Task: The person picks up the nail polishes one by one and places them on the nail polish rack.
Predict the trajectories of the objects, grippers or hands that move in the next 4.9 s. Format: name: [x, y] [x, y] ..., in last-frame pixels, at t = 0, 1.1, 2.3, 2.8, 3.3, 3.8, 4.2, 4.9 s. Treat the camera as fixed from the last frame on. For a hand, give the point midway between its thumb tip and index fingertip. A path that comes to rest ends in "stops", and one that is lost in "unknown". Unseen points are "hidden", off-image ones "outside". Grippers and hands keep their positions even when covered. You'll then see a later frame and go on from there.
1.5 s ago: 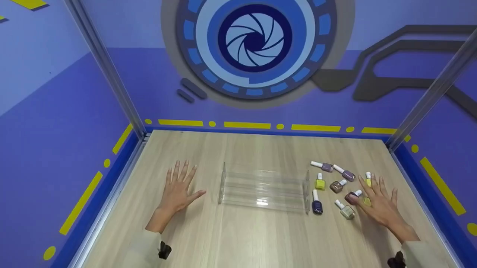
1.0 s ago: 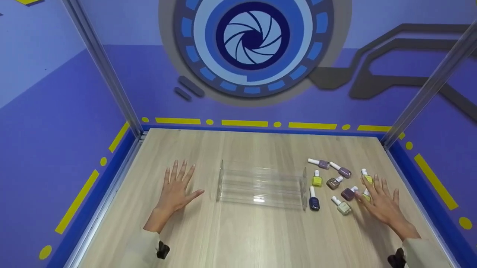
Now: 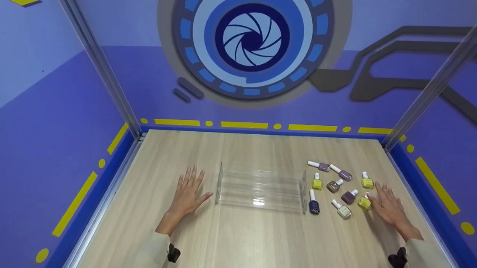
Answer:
yellow nail polish bottle: [364, 202] [364, 202] [371, 203] [372, 196] [360, 187] [340, 178] [320, 176] [301, 174]
left hand: [210, 185] [217, 184] [222, 186] [224, 186] stops
right hand: [373, 192] [371, 198] [378, 197] [376, 192] [366, 183] [345, 176] [324, 173] [305, 172]

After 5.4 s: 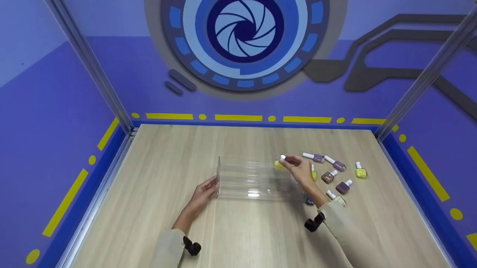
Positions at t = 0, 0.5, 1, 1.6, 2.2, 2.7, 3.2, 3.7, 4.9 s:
yellow nail polish bottle: [279, 164] [263, 161] [247, 160] [241, 161] [236, 163] stops
right hand: [283, 161] [268, 160] [252, 159] [245, 160] [238, 162] [238, 162] [259, 154] [311, 153] [361, 172]

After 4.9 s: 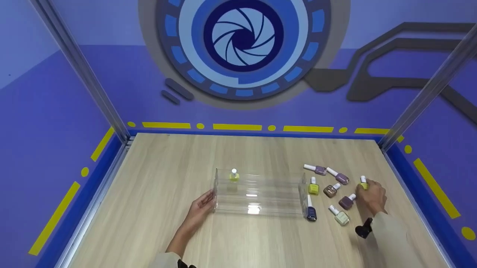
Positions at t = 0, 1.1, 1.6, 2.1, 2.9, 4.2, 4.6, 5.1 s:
yellow nail polish bottle: [364, 184] [371, 188] [374, 197] [375, 190] [356, 175] [302, 178] [287, 182] [266, 185]
right hand: [365, 186] [374, 189] [380, 194] [379, 188] [359, 173] [305, 176] [290, 182] [270, 184]

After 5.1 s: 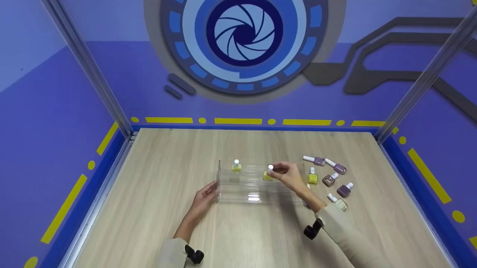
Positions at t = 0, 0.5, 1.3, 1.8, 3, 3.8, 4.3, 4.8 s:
yellow nail polish bottle: [268, 174] [247, 174] [234, 180] stops
right hand: [271, 173] [251, 173] [237, 181] [244, 178] [320, 172] [314, 175] [318, 170] [319, 169]

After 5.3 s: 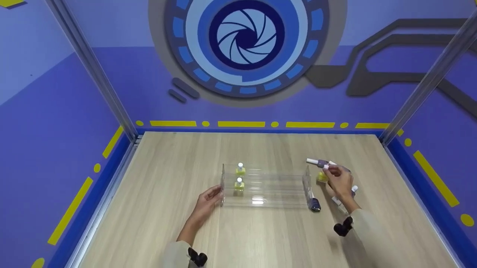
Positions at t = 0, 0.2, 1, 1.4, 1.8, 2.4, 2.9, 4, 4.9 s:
yellow nail polish bottle: [323, 176] [325, 175] [317, 172] [307, 172] [295, 174] [280, 179] [267, 185] [240, 196] [238, 200]
right hand: [328, 171] [330, 171] [322, 168] [312, 168] [300, 170] [283, 177] [271, 182] [244, 195] [243, 197]

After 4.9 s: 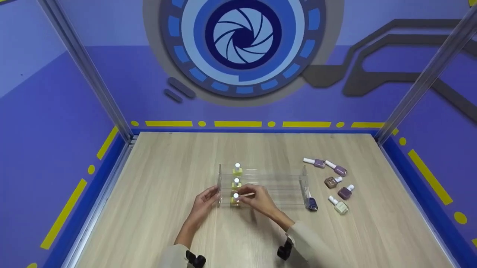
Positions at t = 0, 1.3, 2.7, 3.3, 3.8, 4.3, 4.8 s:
dark purple nail polish bottle: [345, 193] [345, 193] [348, 195] [349, 193] [349, 187] [334, 178] [312, 177]
right hand: [240, 197] [347, 175] [352, 193] [353, 188] [353, 182] [338, 175] [316, 172]

